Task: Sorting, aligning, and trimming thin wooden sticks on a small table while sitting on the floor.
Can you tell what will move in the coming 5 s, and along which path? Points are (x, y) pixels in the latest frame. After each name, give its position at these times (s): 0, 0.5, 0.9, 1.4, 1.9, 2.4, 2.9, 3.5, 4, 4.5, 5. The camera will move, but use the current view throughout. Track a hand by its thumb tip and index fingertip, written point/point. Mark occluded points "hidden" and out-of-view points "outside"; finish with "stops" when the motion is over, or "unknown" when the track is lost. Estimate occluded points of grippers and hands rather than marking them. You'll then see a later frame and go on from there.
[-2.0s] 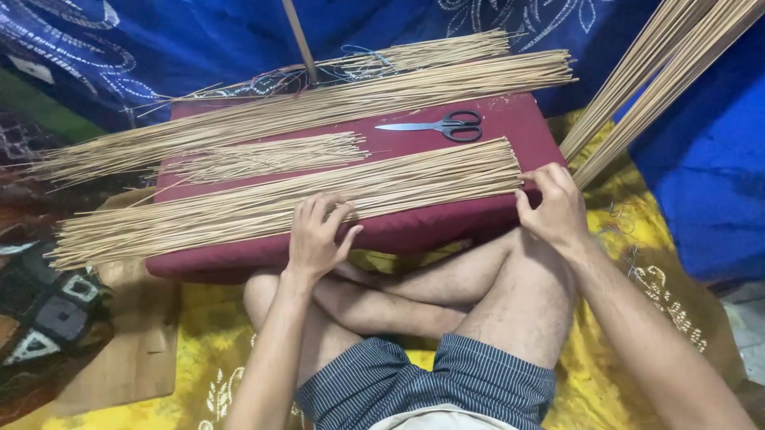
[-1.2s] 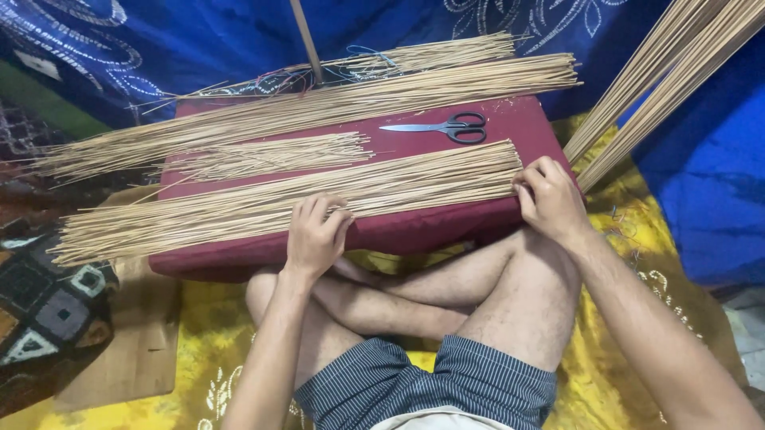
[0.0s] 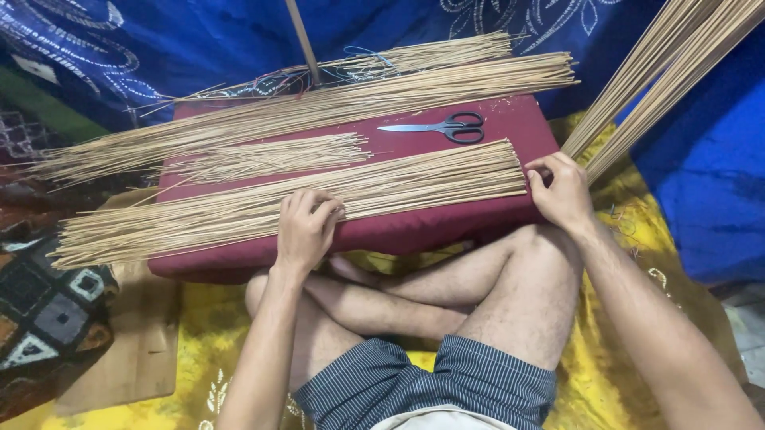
long thin wooden stick: hidden hidden hidden hidden hidden hidden (323, 105) (264, 102) (325, 197) (293, 212) (274, 209)
left hand: (342, 210)/(340, 207) (341, 210)/(339, 210) (331, 198)/(328, 195) (252, 169)/(255, 164) (198, 180)/(202, 178) (263, 152)/(264, 154) (298, 156)/(296, 155) (312, 159)/(312, 158) (357, 195)/(358, 191) (343, 217)/(349, 206) (350, 203)/(351, 201)
right hand: (533, 176)/(526, 170) (533, 178)/(526, 171) (465, 164)/(464, 158) (368, 140)/(370, 134) (344, 140)/(344, 135) (366, 117)/(366, 111) (361, 108)/(362, 106) (372, 103)/(370, 97) (380, 192)/(379, 189) (435, 195)/(435, 195) (478, 185)/(476, 181)

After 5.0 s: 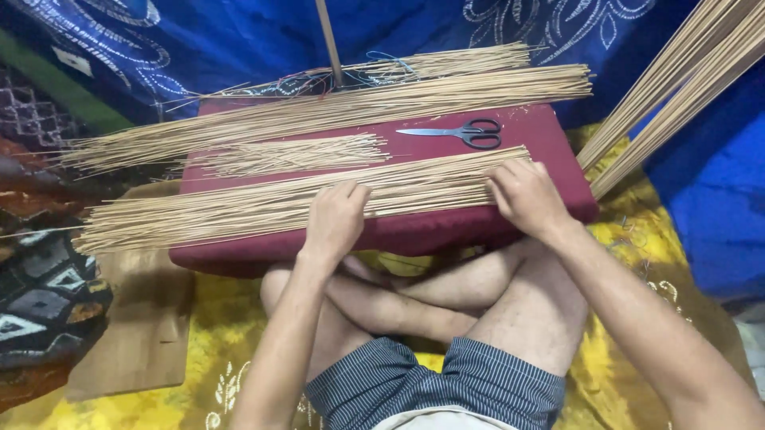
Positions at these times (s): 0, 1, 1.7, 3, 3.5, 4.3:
long thin wooden stick: (293, 198) (303, 202) (304, 201) (292, 226) (300, 247) (298, 247)
thin wooden stick: hidden hidden (309, 210) (304, 224) (315, 245) (313, 244)
left hand: (366, 195)/(367, 193) (383, 206)/(381, 204) (375, 203)/(372, 200) (381, 205)/(382, 203) (383, 231)/(387, 235) (380, 232)/(381, 241)
right hand: (491, 182)/(489, 178) (538, 178)/(533, 172) (531, 178)/(529, 174) (549, 188)/(556, 175) (541, 202)/(550, 185) (538, 202)/(545, 188)

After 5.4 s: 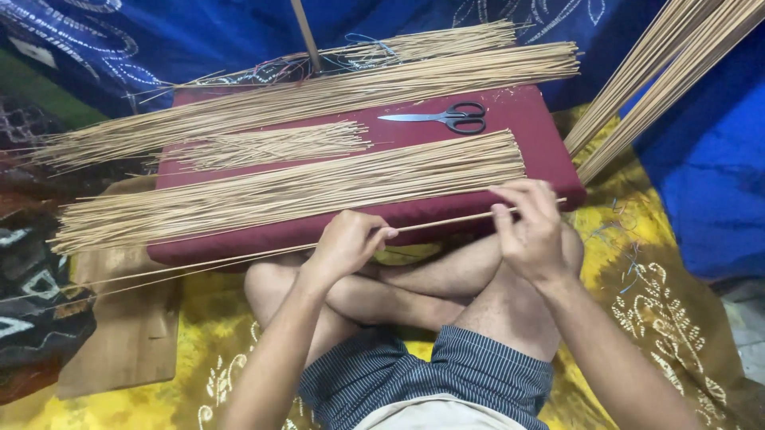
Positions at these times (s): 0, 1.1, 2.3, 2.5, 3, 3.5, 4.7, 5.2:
long thin wooden stick: (299, 247) (322, 237) (386, 226) (417, 232) (433, 234) (438, 239) (433, 228) (435, 223)
thin wooden stick: (317, 245) (352, 232) (428, 226) (477, 244) (498, 247) (509, 259) (515, 253) (524, 267)
left hand: (389, 234)/(388, 240) (398, 229)/(393, 236) (371, 229)/(365, 229) (386, 231)/(380, 233) (361, 228)/(359, 227) (374, 229)/(371, 228) (322, 203)/(319, 187) (363, 196)/(364, 176)
right hand: (493, 204)/(489, 189) (434, 237)/(438, 231) (461, 233)/(461, 236) (430, 244)/(431, 241) (444, 240)/(444, 239) (429, 240)/(424, 241) (422, 229)/(412, 228) (418, 211)/(406, 217)

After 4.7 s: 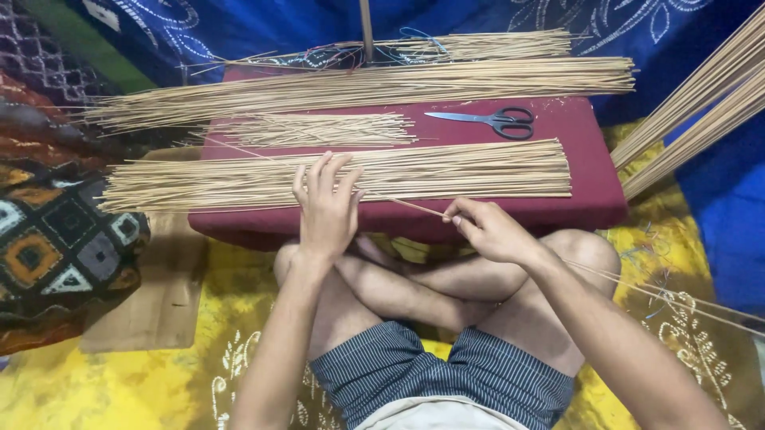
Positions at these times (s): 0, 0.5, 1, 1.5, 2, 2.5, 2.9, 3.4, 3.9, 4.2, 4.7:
black-handled scissors: (490, 119) (490, 119) (490, 119) (490, 123) (489, 120) (482, 141) (468, 162) (455, 161) (451, 162) (451, 160) (450, 153)
long thin wooden stick: (472, 225) (473, 219) (469, 218) (460, 212) (466, 219) (486, 228) (487, 231) (491, 235) (493, 237) (492, 240) (529, 272)
thin wooden stick: (556, 258) (562, 273) (562, 271) (526, 255) (524, 261) (537, 271) (535, 270) (539, 274) (538, 274) stops
left hand: (363, 187)/(362, 171) (404, 184)/(405, 165) (412, 176)/(425, 166) (417, 178)/(432, 169) (425, 181)/(440, 173) (429, 174)/(443, 164) stops
right hand: (460, 224)/(449, 222) (457, 206)/(444, 211) (461, 210)/(450, 205) (516, 138)/(515, 124) (513, 138)/(523, 120) (487, 170)/(514, 156) (495, 183)/(524, 174) (480, 176)/(500, 159) (487, 164)/(499, 155) (483, 163)/(495, 151) (474, 168)/(486, 145)

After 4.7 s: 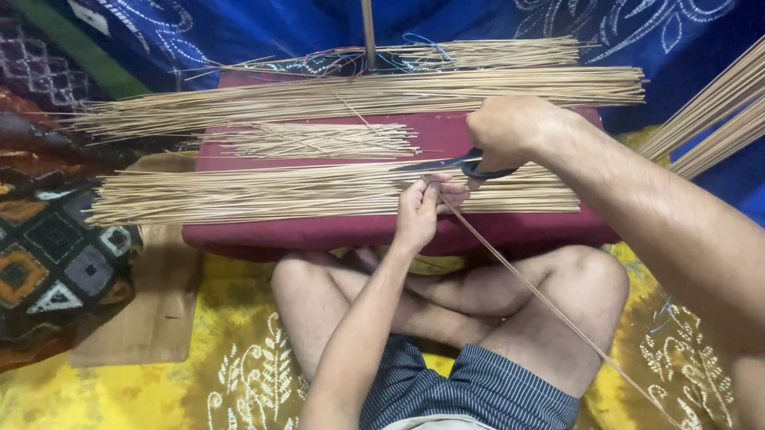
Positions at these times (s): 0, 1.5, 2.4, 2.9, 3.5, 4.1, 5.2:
black-handled scissors: (454, 164) (504, 134) stops
long thin wooden stick: (532, 287) (530, 238) (482, 206) (452, 211) (325, 212) (333, 196) (343, 194)
thin wooden stick: (535, 290) (530, 239) (482, 209) (452, 215) (324, 215) (337, 209) (340, 213)
left hand: (433, 183)/(450, 175) (324, 160)/(337, 148) (355, 212)/(359, 212) (430, 218)/(437, 213) (402, 213)/(405, 208) (421, 193)/(429, 191) (437, 195)/(436, 192)
right hand: (479, 179)/(492, 155) (473, 216)/(470, 233) (509, 211)/(504, 209) (465, 224)/(463, 224) (499, 210)/(501, 207) (570, 191)/(568, 175) (586, 197)/(586, 182)

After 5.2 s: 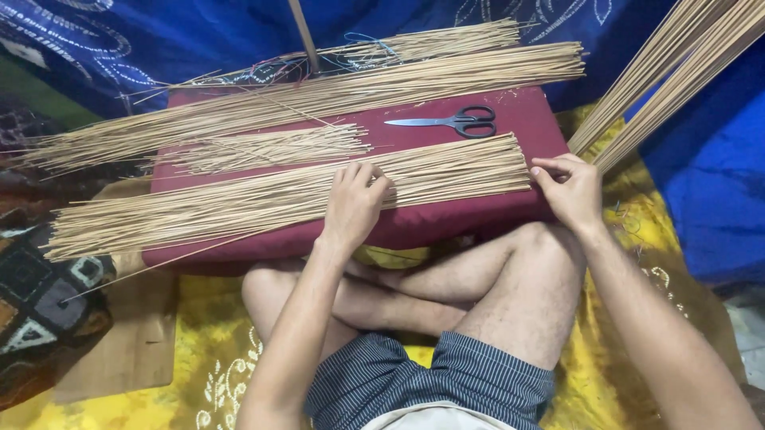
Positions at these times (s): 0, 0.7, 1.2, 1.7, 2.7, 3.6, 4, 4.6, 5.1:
short wooden stick offcut: (287, 105) (287, 105) (287, 105) (287, 105) (271, 107) (256, 138) hidden hidden hidden
left hand: (390, 189)/(387, 187) (341, 212)/(340, 210) (340, 192)/(336, 193) (327, 193)/(324, 190) (300, 183)/(301, 182) (250, 162)/(253, 156) (270, 154)/(267, 154) (273, 155)/(270, 155) (274, 166)/(269, 139)
right hand: (536, 175)/(534, 160) (519, 175)/(516, 169) (518, 175)/(516, 168) (480, 162)/(480, 155) (332, 124)/(336, 122) (289, 142)/(298, 129) (289, 143)/(300, 128) (291, 152)/(291, 132) (284, 163)/(287, 133)

